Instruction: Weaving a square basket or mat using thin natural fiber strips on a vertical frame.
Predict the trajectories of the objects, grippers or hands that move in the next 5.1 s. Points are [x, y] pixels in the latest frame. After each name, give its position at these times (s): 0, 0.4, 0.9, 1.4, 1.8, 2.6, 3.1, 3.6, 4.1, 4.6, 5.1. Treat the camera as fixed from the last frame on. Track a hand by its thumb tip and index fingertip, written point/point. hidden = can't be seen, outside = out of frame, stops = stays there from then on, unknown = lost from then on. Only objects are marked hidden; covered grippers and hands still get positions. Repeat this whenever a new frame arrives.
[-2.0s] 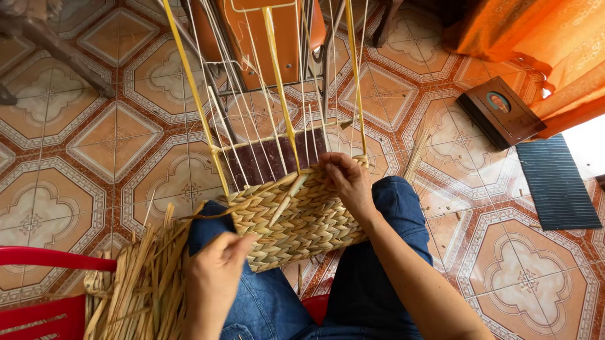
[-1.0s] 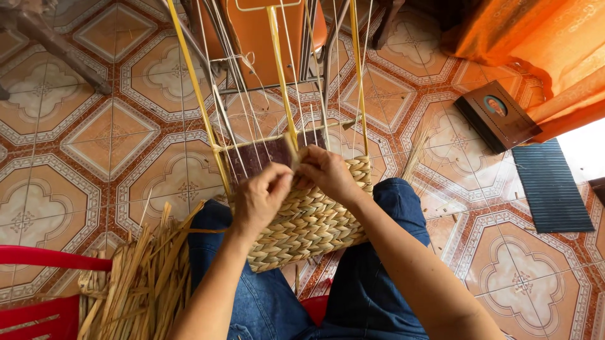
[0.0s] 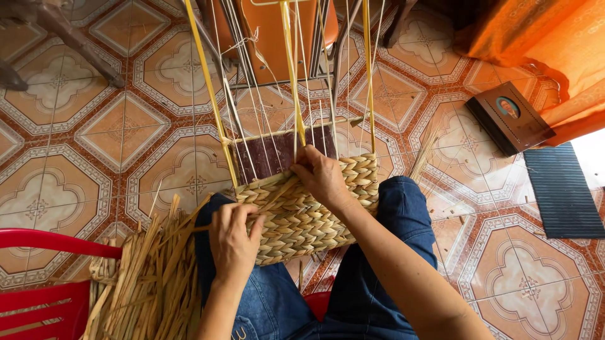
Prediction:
dried fiber strip with orange tip: [253, 216] [277, 239] [238, 194] [228, 181] [223, 181] [252, 240] [255, 237] [254, 238] [252, 242] [263, 234] [268, 207]
long dried fiber strip: hidden hidden hidden hidden hidden hidden hidden [131, 219] [197, 217] [196, 235] [199, 227]
left hand: [267, 216]/[250, 208] [279, 235]/[274, 236] [282, 177]/[278, 177] [262, 179]/[259, 174] [256, 177]/[254, 171] [133, 225]/[132, 219] [149, 234]/[152, 229] [124, 207]/[129, 205] [273, 196]/[271, 177] [290, 166]/[288, 159] [292, 170]/[287, 169]
right hand: [294, 166]/[299, 162] [294, 165]/[298, 162] [296, 166]/[296, 163] [285, 172]/[283, 167] [285, 172]/[283, 168] [308, 167]/[299, 154] [309, 169]/[301, 157] [310, 167]/[299, 158] [294, 157]/[291, 143] [312, 172]/[316, 169] [303, 178]/[307, 173]

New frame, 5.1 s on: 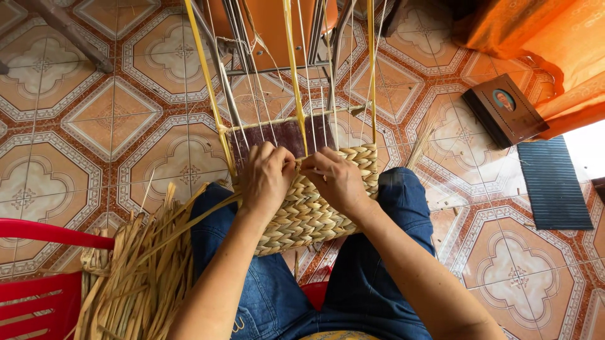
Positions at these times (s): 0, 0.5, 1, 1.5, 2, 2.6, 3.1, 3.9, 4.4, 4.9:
dried fiber strip with orange tip: [268, 200] [252, 188] [246, 176] [238, 142] [228, 181] hidden hidden hidden hidden hidden
long dried fiber strip: [197, 220] [190, 227] [190, 229] [200, 236] [209, 242] [179, 217] [121, 169] [156, 247] [175, 227] hidden
left hand: [292, 162]/[286, 162] [274, 177]/[279, 165] [276, 166]/[273, 165] [276, 147]/[274, 148] [254, 176]/[251, 174] [265, 179]/[260, 162] [261, 167]/[264, 167] [261, 177]/[250, 159] [271, 201]/[257, 186] [243, 188]/[241, 179]
right hand: [303, 172]/[308, 166] [305, 138]/[304, 139] [287, 154]/[289, 154] [290, 155]/[289, 149] [282, 161]/[283, 157] [289, 154]/[285, 143] [277, 161]/[284, 157] [274, 166]/[269, 165] [272, 158]/[273, 156] [262, 179]/[256, 164]

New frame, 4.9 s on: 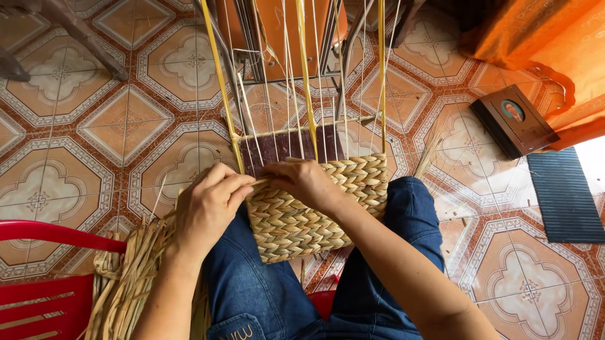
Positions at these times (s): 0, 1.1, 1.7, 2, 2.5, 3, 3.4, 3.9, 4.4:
dried fiber strip with orange tip: hidden [235, 183] hidden hidden hidden [234, 189] [225, 200] [223, 176] [241, 151]
long dried fiber strip: hidden [227, 222] [154, 235] [156, 184] [117, 94] [220, 222] [143, 225] [124, 239] hidden
left hand: [253, 190]/[250, 181] [226, 189]/[217, 192] [241, 188]/[240, 183] [249, 182]/[245, 178] [201, 157]/[228, 165] [234, 194]/[225, 195] [237, 206]/[232, 202] [232, 202]/[216, 193] [235, 169]/[239, 159]
right hand: [271, 182]/[265, 167] [266, 170]/[267, 166] [254, 188]/[252, 173] [258, 172]/[258, 165] [262, 167]/[261, 165] [258, 172]/[261, 168] [256, 174]/[252, 168] [251, 179]/[251, 170] [250, 172]/[251, 167]

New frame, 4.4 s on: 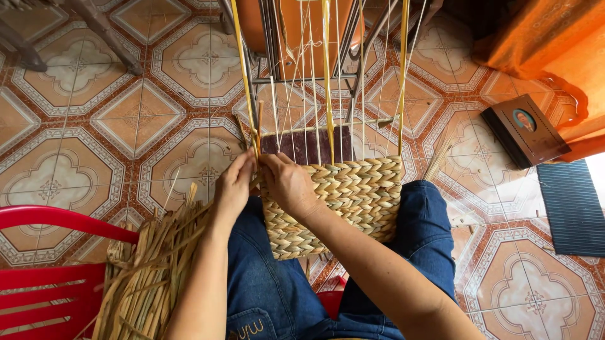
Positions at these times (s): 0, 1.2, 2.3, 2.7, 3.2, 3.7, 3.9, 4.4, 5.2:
dried fiber strip with orange tip: [255, 144] [225, 160] [225, 160] [225, 160] [226, 157] [227, 153] [227, 152] [230, 152] [219, 165]
wide dried fiber strip: hidden hidden [182, 211] [210, 206] [188, 181] [221, 173] [210, 180] [219, 178] [207, 186]
left hand: [248, 161]/[252, 152] [200, 203]/[192, 203] [181, 175]/[188, 174] [244, 189]/[246, 185] [229, 176]/[233, 151] [240, 162]/[244, 160] [248, 165]/[251, 162] [255, 168]/[257, 166] [236, 188]/[227, 180]
right hand: [263, 165]/[264, 160] [297, 194]/[289, 192] [296, 193]/[290, 190] [269, 164]/[266, 157] [273, 167]/[270, 164] [265, 165]/[266, 155] [265, 159]/[267, 149] [273, 160]/[270, 147] [248, 170]/[257, 171]

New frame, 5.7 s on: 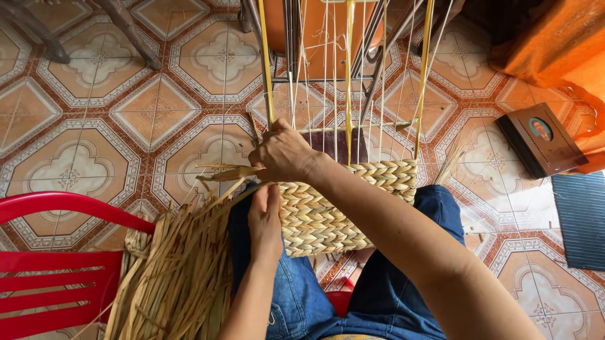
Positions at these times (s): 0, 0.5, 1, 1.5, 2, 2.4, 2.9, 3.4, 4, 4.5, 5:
woven basket on wire frame: [347, 183] [346, 182] [343, 182] [343, 184] [341, 183] [338, 178] [335, 178] [331, 173] [334, 167] stops
dried fiber strip with orange tip: [227, 167] [227, 159] [234, 156] [233, 160] [225, 164] [241, 141] [232, 147] [231, 141] [234, 137] [238, 135] [249, 142]
wide dried fiber strip: [217, 177] [198, 179] [279, 158] [270, 161] [283, 155] [320, 164] [326, 186] [361, 164] [367, 155] [363, 158] [354, 157]
left hand: [278, 190]/[273, 181] [264, 168]/[261, 159] [267, 167]/[275, 161] [260, 169]/[269, 159] [267, 168]/[262, 167] [267, 162]/[265, 160] [262, 162]/[263, 159] [261, 158]/[263, 154] [264, 157]/[267, 154] [264, 154]/[263, 155] [269, 157]/[262, 151]
right hand: [255, 172]/[269, 170] [253, 172]/[265, 166] [290, 160]/[287, 147] [287, 166]/[293, 156] [293, 189]/[296, 181] [328, 182]/[324, 180] [335, 188]/[333, 190] [391, 156]/[387, 151] [392, 145]/[383, 140] [388, 151]/[379, 147] [384, 151]/[376, 147]

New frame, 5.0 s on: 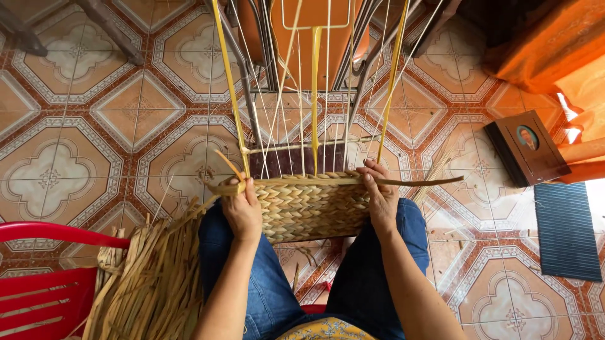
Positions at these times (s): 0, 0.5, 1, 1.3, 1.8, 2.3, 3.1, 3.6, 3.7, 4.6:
wide dried fiber strip: [336, 181] [308, 184] [251, 173] [247, 171] [326, 177] [327, 188] [337, 189] [341, 191] [341, 191] [322, 117]
left hand: [250, 179]/[243, 173] [256, 184]/[260, 170] [259, 182]/[255, 171] [255, 183]/[257, 168] [260, 180]/[261, 174] [256, 181]/[257, 174] [255, 168]/[263, 154] [257, 174]/[257, 176] [255, 176]/[251, 171] [274, 170]/[269, 170]
right hand: [367, 176]/[360, 170] [362, 208]/[357, 198] [294, 188]/[288, 178] [268, 181]/[272, 171] [362, 178]/[361, 175] [270, 185]/[268, 169] [278, 180]/[285, 173] [290, 175]/[301, 170] [292, 174]/[301, 171] [296, 171]/[293, 164]

